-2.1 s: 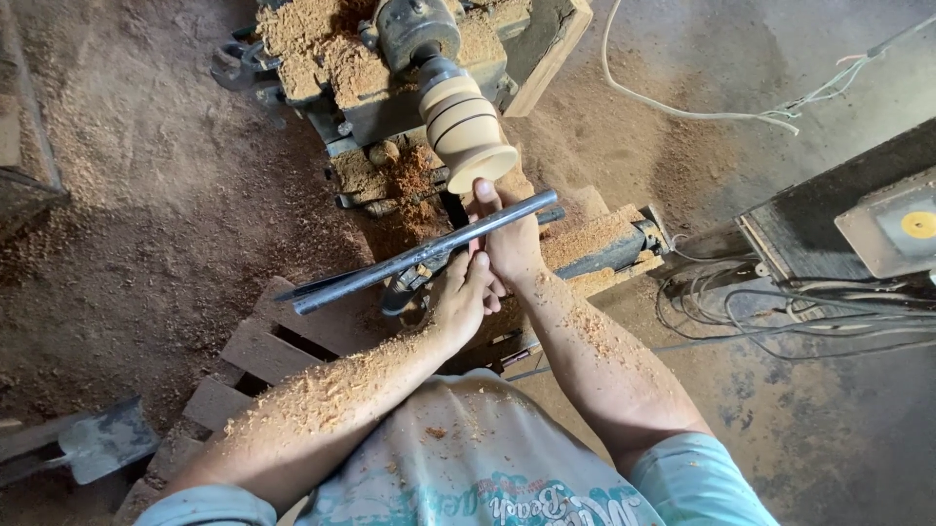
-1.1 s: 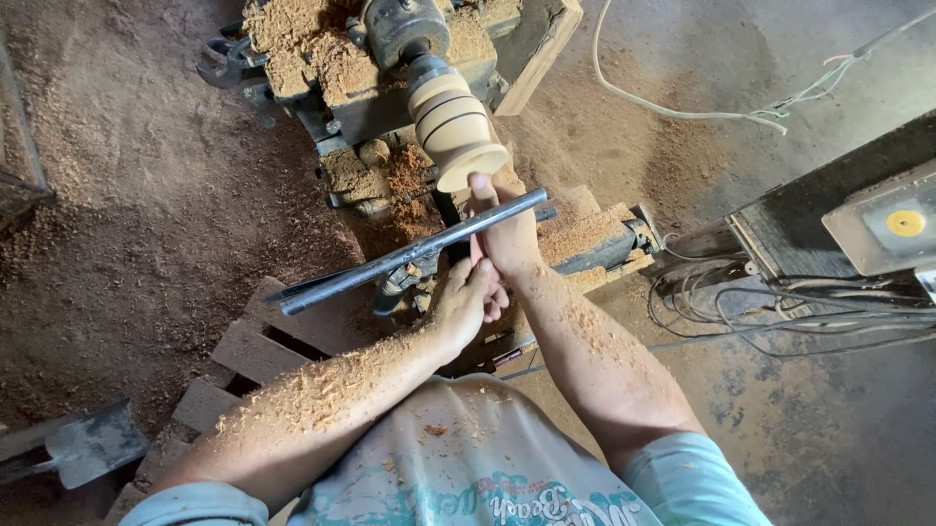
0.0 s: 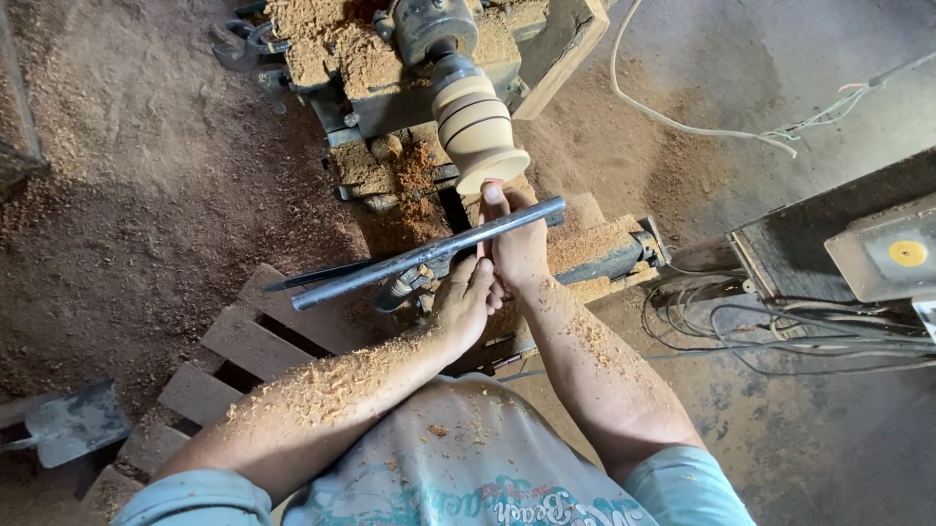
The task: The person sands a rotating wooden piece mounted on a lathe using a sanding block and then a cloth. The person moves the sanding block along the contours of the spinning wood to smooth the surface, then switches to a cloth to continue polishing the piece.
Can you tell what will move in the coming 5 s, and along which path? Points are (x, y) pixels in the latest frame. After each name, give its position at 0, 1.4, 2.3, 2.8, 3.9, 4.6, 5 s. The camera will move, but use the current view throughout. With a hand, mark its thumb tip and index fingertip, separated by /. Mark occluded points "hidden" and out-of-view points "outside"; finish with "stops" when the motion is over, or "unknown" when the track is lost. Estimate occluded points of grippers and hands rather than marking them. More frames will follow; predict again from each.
pink sandpaper strip: (481, 241) (504, 300) (490, 176) (490, 178) (452, 147) (279, 260) (328, 175)
left hand: (490, 259)/(501, 289) (480, 333)/(473, 335) (449, 199)/(432, 205) (449, 197)/(433, 204) (415, 198)/(408, 194) (275, 303)/(276, 309) (309, 200)/(307, 214)
right hand: (488, 182)/(483, 208) (534, 282)/(528, 295) (531, 163)/(540, 166) (529, 164)/(542, 169) (468, 258)/(484, 273) (344, 294)/(362, 278) (352, 279)/(364, 281)

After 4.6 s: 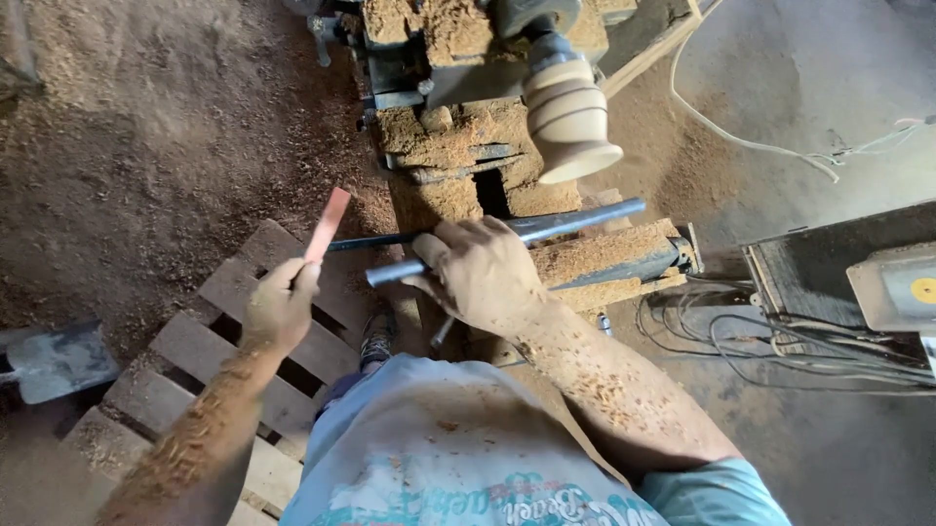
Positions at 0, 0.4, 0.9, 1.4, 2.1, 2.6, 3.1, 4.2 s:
pink sandpaper strip: (328, 226) (382, 141) hidden hidden hidden hidden hidden hidden
rounded beige polishing lump: (434, 118) (434, 118) hidden hidden (413, 145) (420, 183) (424, 123) (415, 110)
left hand: (321, 271)/(319, 276) (361, 165)/(353, 179) (423, 100)/(410, 114) (455, 161)/(446, 151) (408, 101)/(415, 140) (466, 213)/(452, 139) (459, 158)/(433, 98) (377, 64)/(437, 97)
right hand: (414, 274)/(433, 259) (421, 259)/(434, 262) (403, 241)/(427, 246) (401, 236)/(423, 238) (419, 247)/(434, 250) (439, 273)/(464, 266) (381, 297)/(416, 220) (348, 93)/(356, 25)

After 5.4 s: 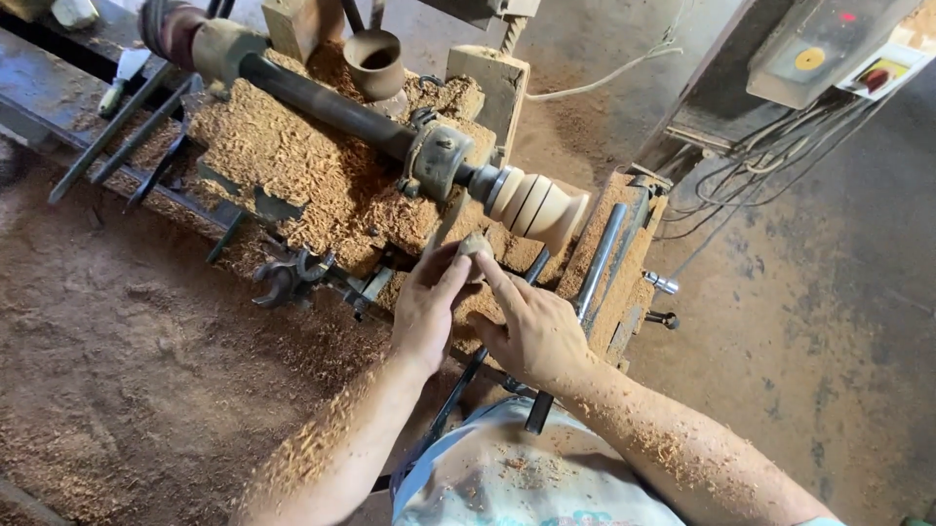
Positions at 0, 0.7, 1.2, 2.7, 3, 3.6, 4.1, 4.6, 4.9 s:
rounded beige polishing lump: (474, 250) (490, 231) (493, 235) (493, 235) (496, 236) (517, 248) (525, 251) (533, 253) (532, 251)
left hand: (471, 250)/(473, 239) (479, 237)/(469, 239) (481, 237)/(475, 245) (463, 230)/(467, 239) (481, 236)/(473, 241) (510, 252)/(499, 257) (514, 249)/(505, 261) (518, 246)/(514, 248) (512, 247)/(509, 245)
right hand: (477, 321)/(482, 250) (479, 306)/(496, 226) (479, 305)/(498, 232) (476, 303)/(491, 234) (489, 298)/(502, 230) (518, 316)/(524, 238) (510, 314)/(527, 244) (505, 309)/(516, 248) (509, 310)/(518, 245)

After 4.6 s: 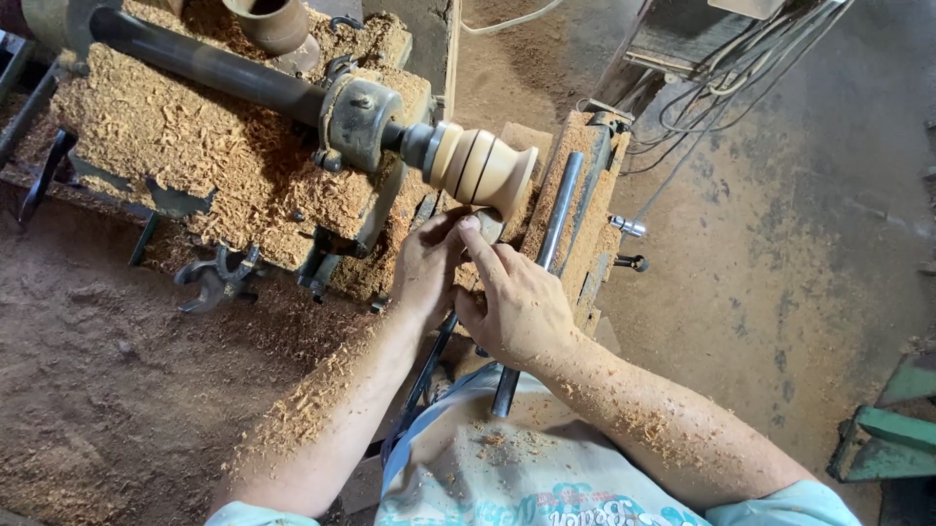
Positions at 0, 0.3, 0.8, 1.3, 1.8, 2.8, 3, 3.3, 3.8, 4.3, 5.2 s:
rounded beige polishing lump: (486, 225) (484, 223) (459, 223) (435, 215) (447, 226) (484, 230) (484, 229) (485, 229) (477, 229) (457, 229) (475, 231)
left hand: (467, 220)/(466, 219) (461, 221)/(460, 216) (444, 217)/(443, 215) (418, 210)/(418, 206) (430, 219)/(427, 218) (466, 226)/(464, 227) (467, 223)/(461, 219) (464, 226)/(457, 219) (457, 225)/(457, 217) (434, 224)/(438, 215) (439, 236)/(438, 231)
right hand: (461, 293)/(463, 225) (465, 293)/(465, 222) (449, 317)/(438, 235) (436, 332)/(419, 243) (453, 310)/(439, 276) (469, 295)/(462, 291) (470, 296)/(461, 290) (464, 292)/(458, 285) (465, 290)/(456, 271) (450, 304)/(438, 262) (456, 309)/(444, 282)

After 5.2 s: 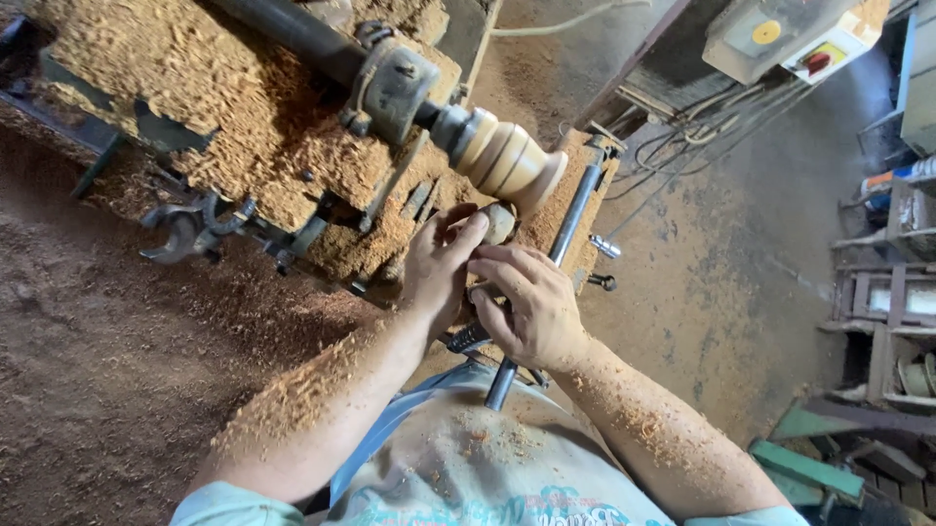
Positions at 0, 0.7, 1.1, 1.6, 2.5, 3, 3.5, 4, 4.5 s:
rounded beige polishing lump: (496, 224) (517, 236) (521, 237) (494, 223) (593, 326) (573, 207) (560, 207) (581, 214) (591, 216)
left hand: (463, 222)/(453, 217) (507, 230)/(520, 219) (510, 234)/(520, 221) (489, 218)/(483, 217) (590, 298)/(572, 282) (621, 343)/(610, 316) (625, 331)/(624, 316) (618, 326)/(624, 312) (622, 324)/(626, 308)
right hand: (476, 297)/(465, 268) (500, 287)/(488, 278) (505, 287)/(492, 283) (501, 292)/(489, 288) (603, 374)/(605, 291) (567, 236)/(578, 188) (556, 236)/(563, 187) (585, 244)/(578, 192) (595, 246)/(588, 191)

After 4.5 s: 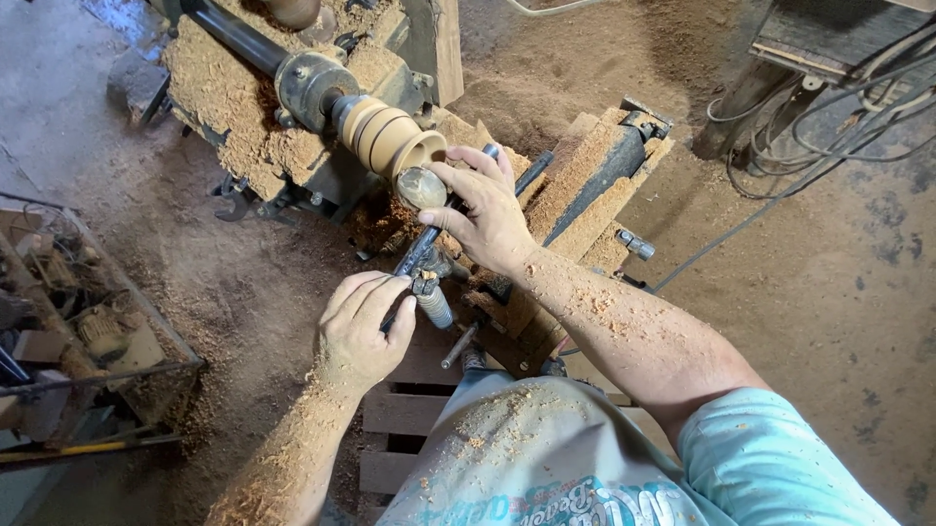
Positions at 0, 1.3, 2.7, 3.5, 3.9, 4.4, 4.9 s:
rounded beige polishing lump: (421, 188) (420, 179) (419, 174) (403, 207) (388, 214) (317, 257) (274, 280)
metal lathe tool rest bar: (429, 237) (429, 237) (429, 237) (425, 247) (410, 255) (403, 252) (388, 261)
left hand: (413, 294)/(410, 277) (408, 295)/(403, 283) (397, 300)/(391, 287) (383, 304)/(382, 291) (344, 299)/(352, 286) (283, 287)/(304, 259) (280, 280)/(288, 267)
right hand: (417, 217)/(428, 164) (410, 202)/(432, 162) (405, 195)/(431, 153) (390, 233)/(423, 196) (369, 236)/(412, 202) (311, 277)/(323, 239) (255, 326)/(264, 293)

